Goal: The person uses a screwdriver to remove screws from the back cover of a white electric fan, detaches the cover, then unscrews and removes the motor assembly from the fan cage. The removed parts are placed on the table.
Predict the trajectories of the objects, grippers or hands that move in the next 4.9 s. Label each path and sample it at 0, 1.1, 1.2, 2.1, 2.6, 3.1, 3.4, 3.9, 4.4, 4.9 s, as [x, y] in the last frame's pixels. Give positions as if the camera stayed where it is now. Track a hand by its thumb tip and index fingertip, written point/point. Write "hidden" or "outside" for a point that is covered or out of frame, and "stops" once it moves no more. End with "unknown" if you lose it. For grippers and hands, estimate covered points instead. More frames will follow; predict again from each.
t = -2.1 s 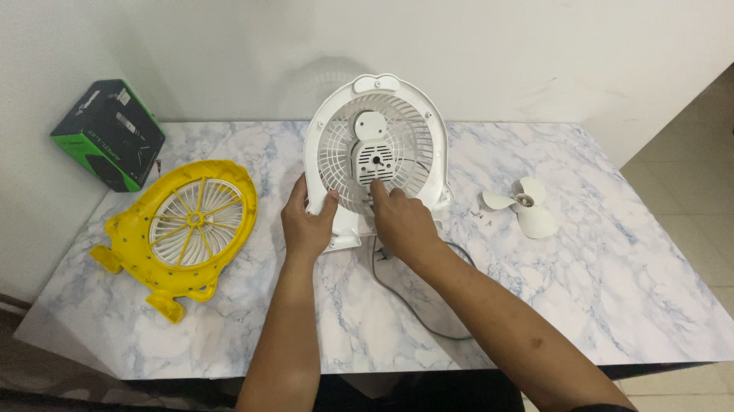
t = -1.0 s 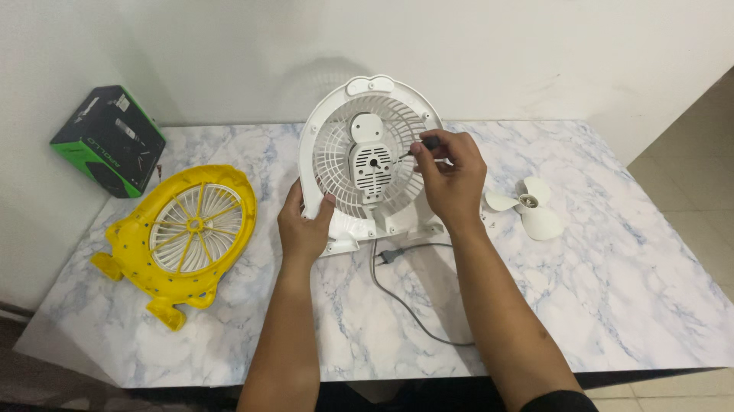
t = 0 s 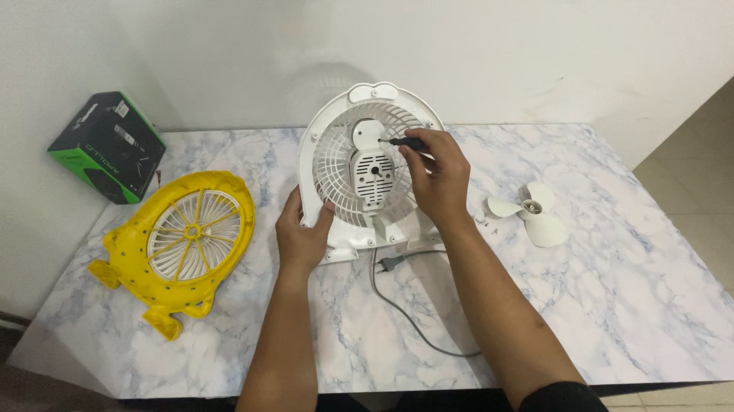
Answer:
white slotted motor cover: [372, 167] [372, 167] [372, 167] [372, 167] [372, 167] [372, 167] [364, 165] [369, 165] [394, 176] [427, 188]
black-handled screwdriver: [404, 142] [405, 153] [412, 153] [425, 265] [419, 276] stops
right hand: [405, 148]/[409, 130] [400, 157]/[406, 144] [406, 150]/[411, 141] [417, 253]/[432, 246] [413, 252]/[432, 235] [355, 200]/[399, 153] [346, 195]/[388, 155] [351, 193]/[394, 151] [377, 199]/[412, 155] [416, 204]/[434, 170]

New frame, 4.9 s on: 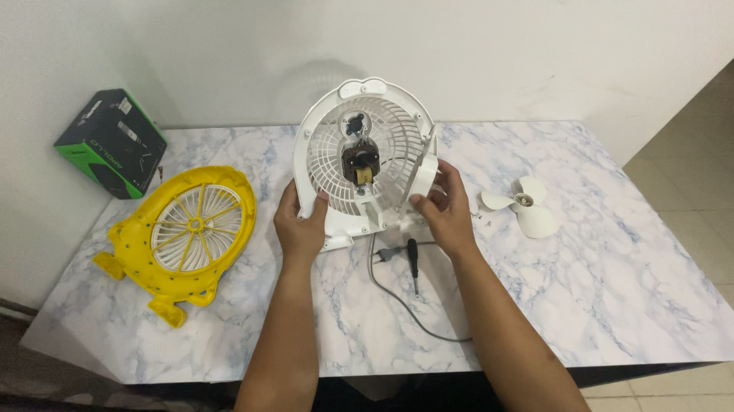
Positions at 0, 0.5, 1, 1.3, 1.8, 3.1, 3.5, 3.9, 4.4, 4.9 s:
white fan cage with motor: [365, 160] [365, 161] [355, 158] [349, 155] [351, 162] [353, 175] [353, 169] stops
white slotted motor cover: [423, 179] [421, 183] [413, 191] [415, 189] [427, 189] [427, 182] [412, 182] [387, 196] [375, 201] [376, 201]
left hand: [323, 195]/[308, 175] [323, 193]/[306, 174] [320, 195]/[306, 177] [316, 193]/[301, 175] [317, 182]/[306, 166] [317, 173]/[285, 163] [365, 194]/[366, 182] [368, 206]/[361, 183] [348, 199]/[352, 184] [357, 204]/[362, 185]
right hand: [414, 197]/[431, 163] [438, 205]/[427, 171] [433, 208]/[420, 177] [435, 205]/[420, 175] [447, 205]/[424, 173] [457, 199]/[428, 174] [426, 206]/[422, 172] [375, 239]/[408, 184] [381, 230]/[392, 191] [392, 220]/[395, 192]

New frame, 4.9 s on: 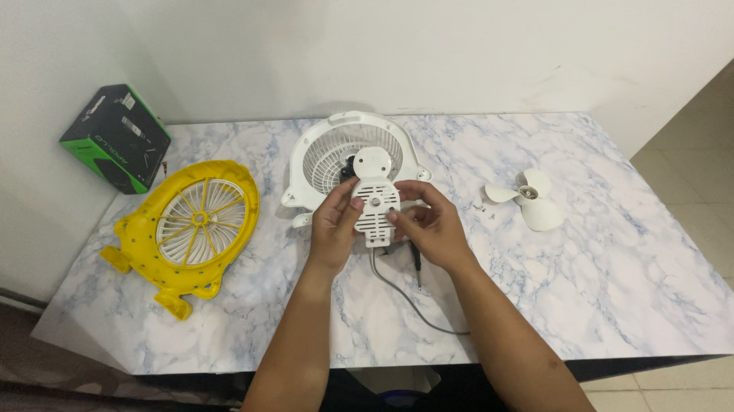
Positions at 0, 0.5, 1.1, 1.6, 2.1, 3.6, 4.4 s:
white slotted motor cover: [376, 198] [390, 209] [390, 209] [382, 205] [378, 200] [369, 202] [365, 191]
black-handled screwdriver: [416, 260] [416, 260] [416, 260] [416, 260] [415, 254] [436, 174] [418, 184]
left hand: [357, 200]/[362, 180] [374, 209]/[379, 189] [375, 210]/[379, 190] [366, 205]/[371, 185] [364, 203]/[362, 183] [356, 212]/[356, 181] [371, 209]/[355, 178]
right hand: [392, 217]/[395, 188] [424, 185]/[407, 187] [431, 185]/[408, 184] [432, 185]/[419, 190] [404, 244]/[430, 255] [455, 178]/[458, 165] [427, 195]/[442, 192]

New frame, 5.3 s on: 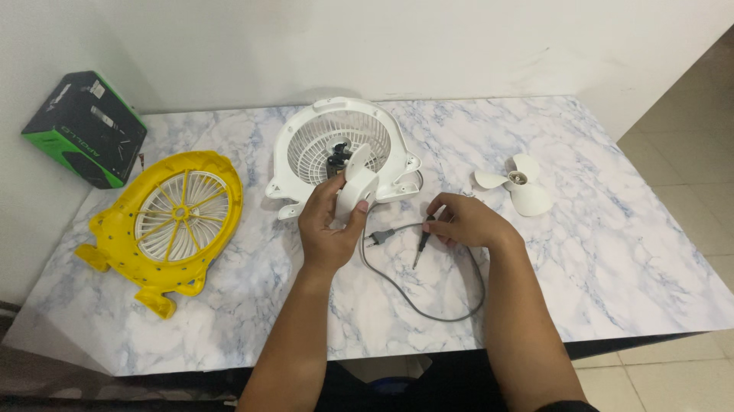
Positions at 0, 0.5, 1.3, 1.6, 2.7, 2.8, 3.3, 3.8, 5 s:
white slotted motor cover: [358, 183] [359, 191] [352, 188] [352, 187] [363, 171] [361, 173] [369, 182] [388, 181] [364, 195]
left hand: [363, 202]/[347, 172] [349, 197]/[341, 168] [337, 195]/[332, 165] [335, 193]/[332, 165] [359, 203]/[342, 163] [356, 203]/[340, 163] [370, 205]/[358, 165] [388, 213]/[371, 172] [344, 214]/[366, 184]
right hand: [426, 229]/[431, 218] [430, 212]/[431, 210] [372, 231]/[363, 228] [374, 230]/[363, 229] [385, 205]/[368, 211] [384, 209]/[368, 215] [381, 201]/[351, 220] [384, 214]/[352, 229] [466, 199]/[460, 195]

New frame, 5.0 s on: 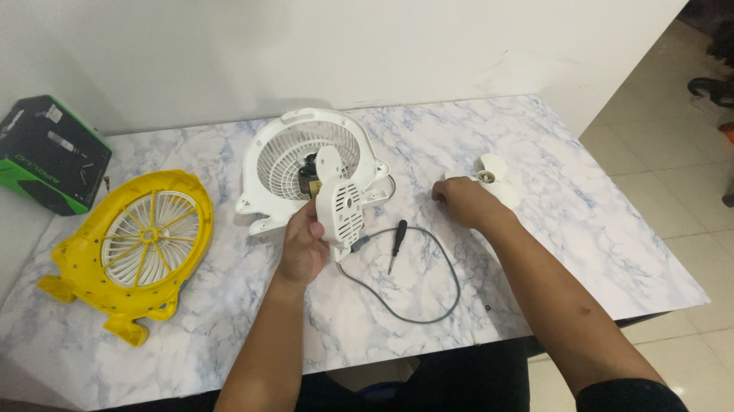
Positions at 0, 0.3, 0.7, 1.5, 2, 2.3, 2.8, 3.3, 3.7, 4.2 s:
white slotted motor cover: [338, 205] [340, 207] [337, 207] [314, 201] [306, 199] [306, 201] [284, 199] [296, 199] [320, 199] [333, 198]
black-handled screwdriver: [398, 241] [398, 241] [398, 241] [398, 241] [398, 241] [398, 241] [420, 227] [447, 228] [457, 233] [457, 233]
left hand: [318, 225]/[341, 193] [320, 228]/[344, 194] [312, 229]/[343, 198] [283, 222]/[323, 187] [275, 222]/[317, 185] [275, 221]/[318, 186] [257, 224]/[295, 180] [273, 226]/[311, 184] [307, 234]/[310, 175] [323, 234]/[321, 174]
right hand: [442, 202]/[436, 198] [427, 233]/[424, 226] [428, 238]/[434, 236] [420, 234]/[424, 230] [447, 209]/[452, 207] [427, 232]/[413, 220] [428, 236]/[422, 224] [455, 236]/[453, 221] [354, 247]/[363, 195] [346, 238]/[364, 183]

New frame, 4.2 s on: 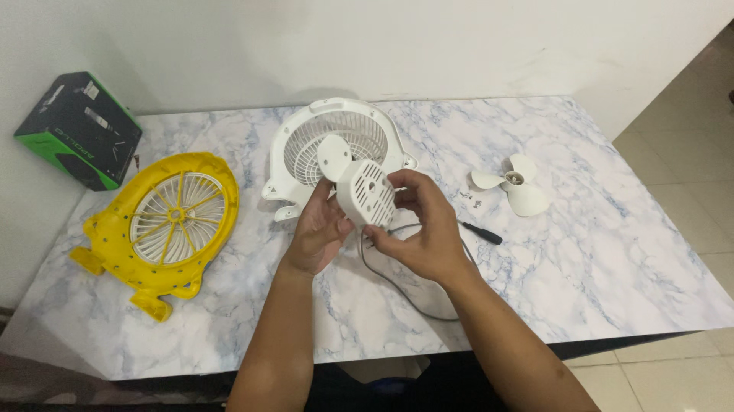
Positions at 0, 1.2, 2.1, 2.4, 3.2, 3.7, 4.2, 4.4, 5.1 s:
white fan cage with motor: [337, 154] [337, 154] [340, 161] [345, 152] [347, 158] [349, 162] [353, 179] [354, 180] [347, 178]
white slotted motor cover: [360, 188] [455, 146] [446, 153] stops
black-handled screwdriver: [482, 232] [482, 232] [457, 166] [429, 156] [439, 177] [440, 175] [441, 178] [446, 172] [412, 178]
left hand: [347, 224]/[346, 164] [273, 199]/[304, 173] [284, 184]/[283, 177] [285, 181]/[284, 171] [283, 189]/[271, 165] [273, 179]/[281, 157] [278, 190]/[279, 155] [268, 195]/[283, 153] [254, 177]/[288, 160]
right hand: [369, 229]/[391, 175] [448, 149]/[480, 130] [468, 173]/[462, 177] [397, 175]/[425, 166] [402, 185]/[429, 177] [418, 179]/[434, 171] [415, 180]/[434, 176] [438, 181]/[446, 170] [407, 186]/[426, 172]

